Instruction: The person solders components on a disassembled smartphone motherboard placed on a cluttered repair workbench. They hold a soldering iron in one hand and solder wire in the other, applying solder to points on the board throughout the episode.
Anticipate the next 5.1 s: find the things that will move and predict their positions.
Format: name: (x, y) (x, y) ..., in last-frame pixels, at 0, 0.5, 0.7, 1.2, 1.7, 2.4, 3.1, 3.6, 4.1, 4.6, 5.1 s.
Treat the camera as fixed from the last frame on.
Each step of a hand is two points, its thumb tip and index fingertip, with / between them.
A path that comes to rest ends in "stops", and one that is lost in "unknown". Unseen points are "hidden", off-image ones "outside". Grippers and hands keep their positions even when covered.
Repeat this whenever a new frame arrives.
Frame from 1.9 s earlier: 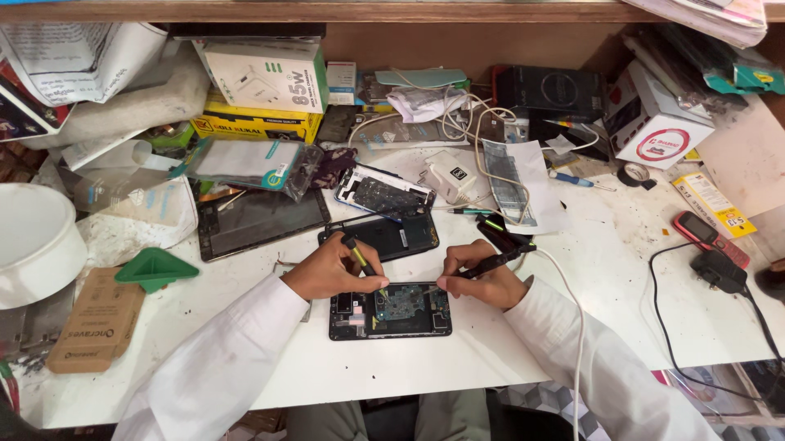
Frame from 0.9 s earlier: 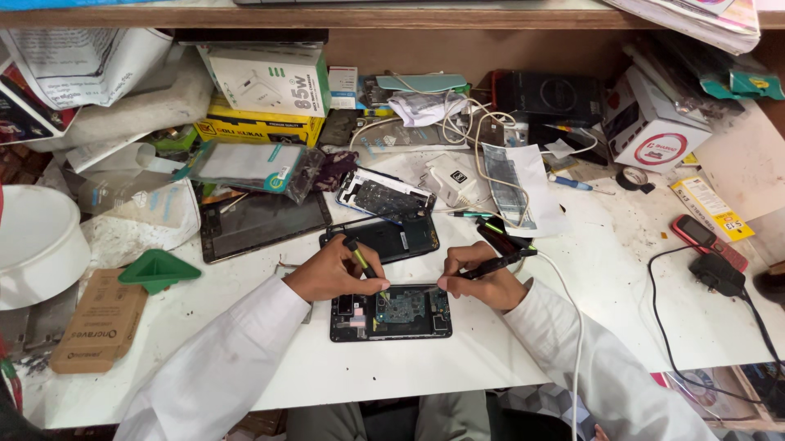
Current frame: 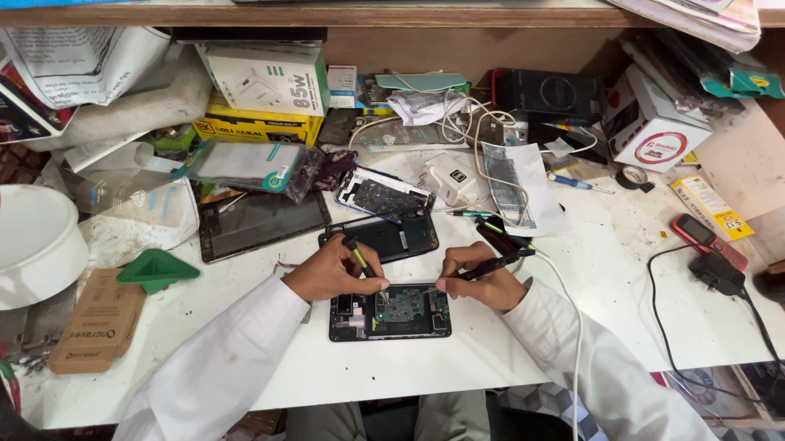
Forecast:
black corded soldering iron: (486, 267) (485, 266) (485, 266) (485, 266) (485, 266) (484, 265) (490, 267) (493, 269) (492, 273) (504, 266) (499, 272)
right hand: (441, 286)/(451, 290) (441, 285)/(454, 289) (441, 285)/(453, 289) (440, 285)/(454, 287) (441, 285)/(452, 288) (440, 284)/(450, 287) (440, 285)/(454, 288) (444, 287)/(456, 292) (442, 290)/(454, 294) (455, 283)/(468, 288) (448, 292)/(460, 294)

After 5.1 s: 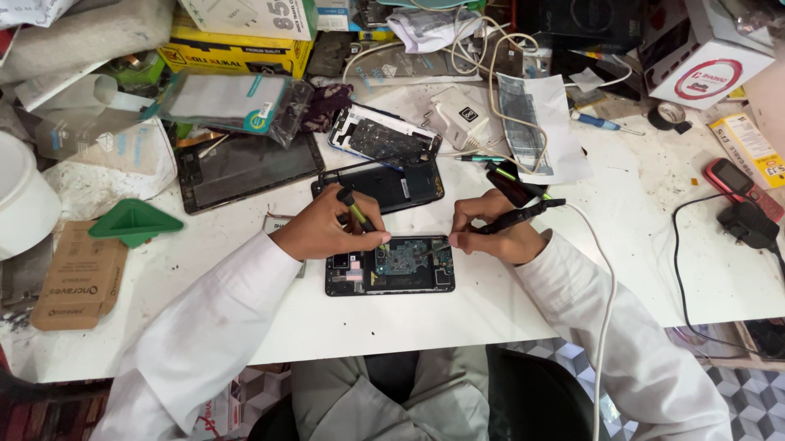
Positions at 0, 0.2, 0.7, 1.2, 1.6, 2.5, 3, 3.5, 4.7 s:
black corded soldering iron: (507, 220) (506, 218) (508, 217) (508, 220) (507, 221) (503, 224) (503, 225) (492, 237) (489, 236)
right hand: (452, 241)/(465, 244) (453, 238)/(464, 243) (457, 241)/(470, 245) (456, 244)/(469, 248) (454, 243)/(469, 247) (452, 250)/(467, 250) (449, 250)/(464, 253) (440, 257)/(450, 256) (436, 253)/(443, 253)

